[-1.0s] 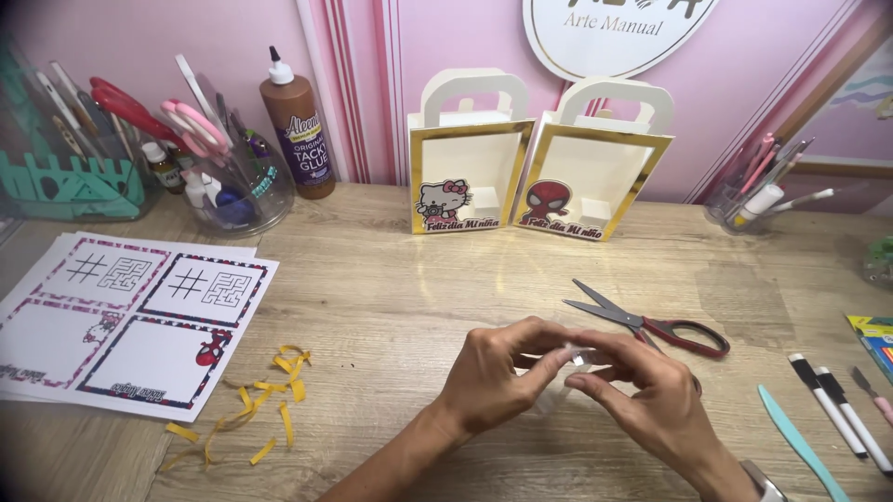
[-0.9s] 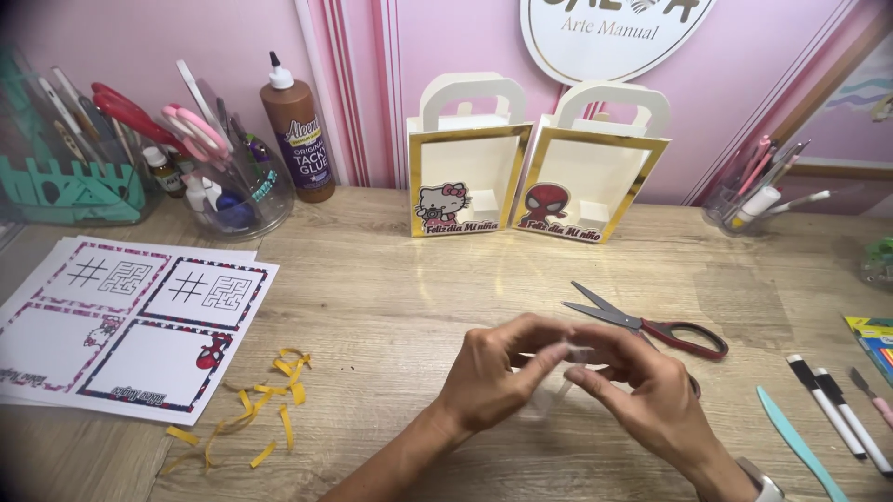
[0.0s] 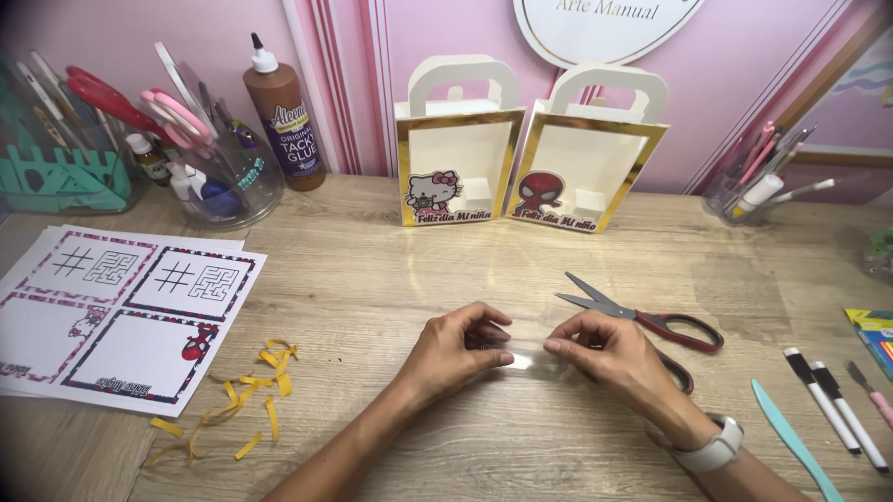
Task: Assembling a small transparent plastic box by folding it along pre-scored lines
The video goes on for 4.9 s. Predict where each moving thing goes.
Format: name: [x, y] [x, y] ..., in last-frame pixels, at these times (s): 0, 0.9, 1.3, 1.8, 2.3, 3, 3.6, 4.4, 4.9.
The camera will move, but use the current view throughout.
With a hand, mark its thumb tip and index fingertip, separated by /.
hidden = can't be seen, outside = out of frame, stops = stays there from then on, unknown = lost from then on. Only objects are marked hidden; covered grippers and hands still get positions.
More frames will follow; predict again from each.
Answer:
clear plastic box with folded creases: [530, 358] [527, 352] [525, 351] [528, 370] [530, 363] [529, 340] [522, 386] [532, 379] [537, 384]
left hand: [512, 364]/[508, 327] [517, 372]/[511, 330] [510, 382]/[514, 357] [514, 375]/[510, 364] [509, 371]/[512, 367] [508, 324]/[506, 314] [503, 408]/[501, 354] [507, 396]/[524, 355] [507, 400]/[494, 370]
right hand: [546, 345]/[553, 347] [563, 351]/[561, 323] [555, 370]/[560, 341] [552, 379]/[553, 368] [556, 371]/[549, 356] [563, 361]/[559, 328] [562, 407]/[553, 387] [540, 360]/[547, 356] [564, 372]/[563, 366]

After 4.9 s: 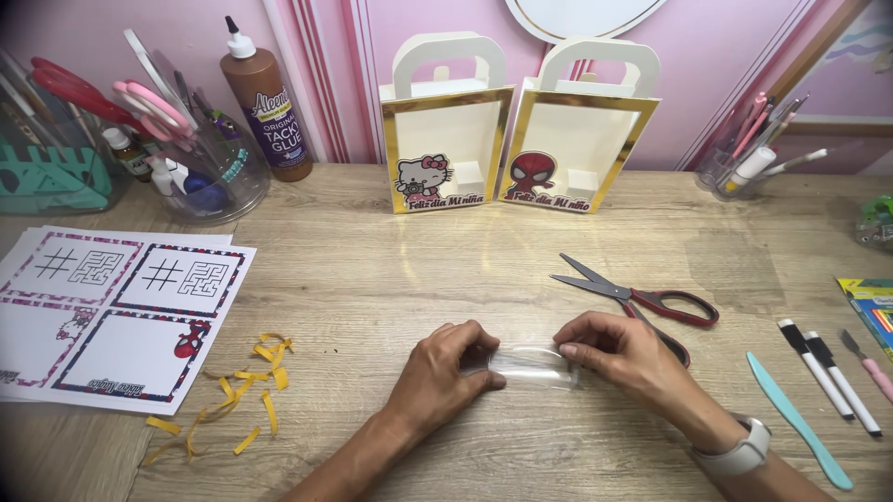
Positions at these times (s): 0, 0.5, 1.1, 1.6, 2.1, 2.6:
clear plastic box with folded creases: [533, 367] [480, 280] [455, 251] stops
flat clear pre-scored plastic sheet: [733, 262] [733, 262] [735, 240] [602, 271] [559, 306] [568, 329]
left hand: [504, 384]/[490, 354] [454, 295]/[435, 244] [440, 283]/[393, 209] [530, 271]/[510, 216] [525, 278]/[527, 266] [510, 309]/[520, 301]
right hand: [560, 353]/[559, 347] [699, 250]/[713, 228] [719, 255]/[756, 223] [621, 285]/[604, 261] [574, 315]/[568, 304] [566, 330]/[556, 315]

